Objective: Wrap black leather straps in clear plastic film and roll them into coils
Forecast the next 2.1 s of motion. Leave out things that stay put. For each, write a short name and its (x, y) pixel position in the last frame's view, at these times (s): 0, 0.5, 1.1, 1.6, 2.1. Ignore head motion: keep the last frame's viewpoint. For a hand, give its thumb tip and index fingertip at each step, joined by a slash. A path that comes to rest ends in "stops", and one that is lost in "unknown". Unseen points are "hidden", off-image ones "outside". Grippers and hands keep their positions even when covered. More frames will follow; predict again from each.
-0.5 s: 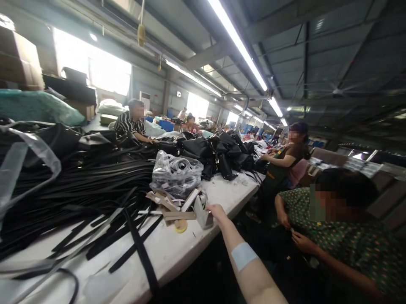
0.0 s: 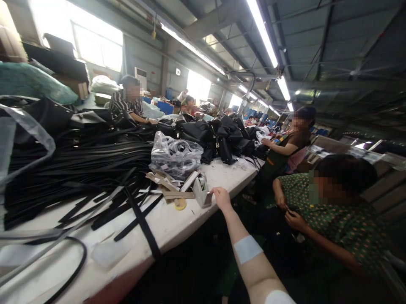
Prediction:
white paper strip: hidden outside (132, 302) outside outside
right hand: (214, 190)/(210, 194) (211, 201)/(209, 207) (155, 273)/(148, 289) outside outside

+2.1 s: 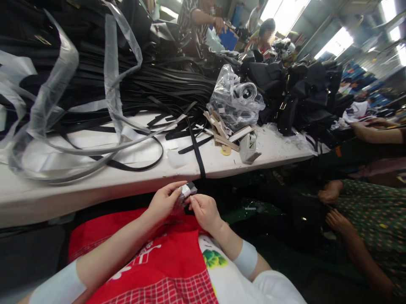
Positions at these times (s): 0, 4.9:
coiled black strap in clear film: (187, 195) (243, 95)
right hand: (192, 198)/(186, 207) (245, 101)/(247, 101)

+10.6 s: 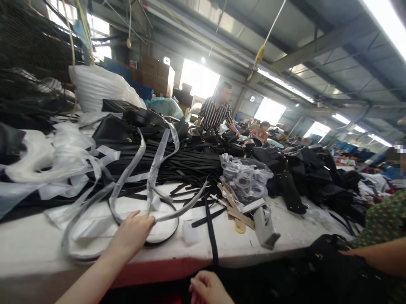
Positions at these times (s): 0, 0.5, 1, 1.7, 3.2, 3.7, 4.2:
black strap in clear film: (130, 220) (143, 239) (138, 279) outside (224, 268) (222, 265) (219, 261)
left hand: (152, 225)/(153, 231) (156, 269)/(159, 273) outside outside (221, 278)/(221, 292) unknown

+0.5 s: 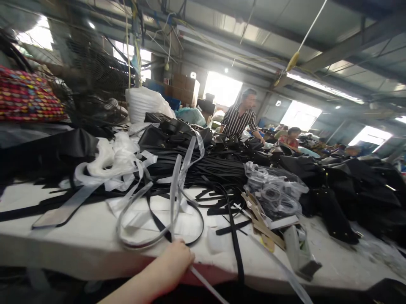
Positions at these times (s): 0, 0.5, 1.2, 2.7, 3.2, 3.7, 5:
black strap in clear film: (176, 236) (172, 273) outside (255, 285) (252, 280) (249, 275) (244, 285)
left hand: (187, 268)/(189, 272) outside outside (252, 294)/outside unknown

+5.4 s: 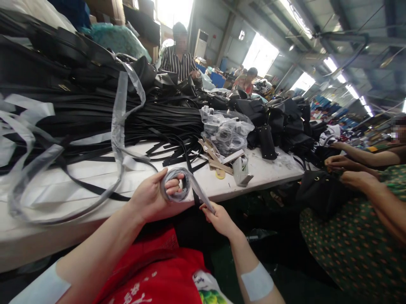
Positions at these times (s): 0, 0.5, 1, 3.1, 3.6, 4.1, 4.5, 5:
black strap in clear film: (178, 185) (189, 198) (186, 207) (181, 245) (171, 253) stops
tan paper strip: hidden hidden hidden hidden (182, 212) (204, 182) (206, 180) (205, 177)
left hand: (169, 169)/(179, 173) (196, 203)/(191, 212) (185, 189)/(191, 211) (180, 232)/(179, 241) (176, 230)/(172, 237) (177, 231)/(172, 240) (179, 231)/(174, 239) (179, 228)/(174, 237)
right hand: (202, 209)/(200, 210) (223, 190)/(203, 210) (193, 207)/(186, 207) (221, 164)/(220, 164) (207, 202)/(207, 201) (213, 186)/(208, 184) (221, 181)/(215, 176) (220, 176)/(218, 173)

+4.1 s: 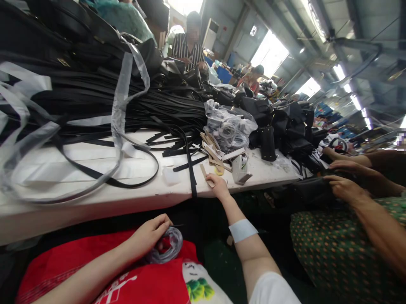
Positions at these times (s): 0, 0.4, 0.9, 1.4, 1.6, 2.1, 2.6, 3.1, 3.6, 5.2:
black strap in clear film: (167, 244) (167, 244) (168, 242) (166, 241) (167, 240) (167, 243) (166, 242) (165, 246) (171, 247) (169, 235)
white paper strip: hidden hidden hidden hidden hidden hidden (205, 172) (193, 197) (177, 230) (173, 237)
left hand: (173, 223)/(168, 231) (175, 222)/(169, 230) (175, 220)/(169, 228) (173, 220)/(167, 229) (174, 219)/(168, 227) (174, 220)/(168, 228) (174, 222)/(173, 228) (174, 223)/(175, 230) (180, 228)/(177, 239) (178, 233)/(172, 228)
right hand: (211, 182)/(207, 179) (220, 178)/(214, 172) (220, 173)/(217, 170) (209, 177)/(208, 176) (210, 176)/(209, 177) (211, 175)/(211, 174) (212, 183)/(211, 185) (173, 240)/(180, 241) (179, 218)/(182, 224) (175, 230)/(174, 230)

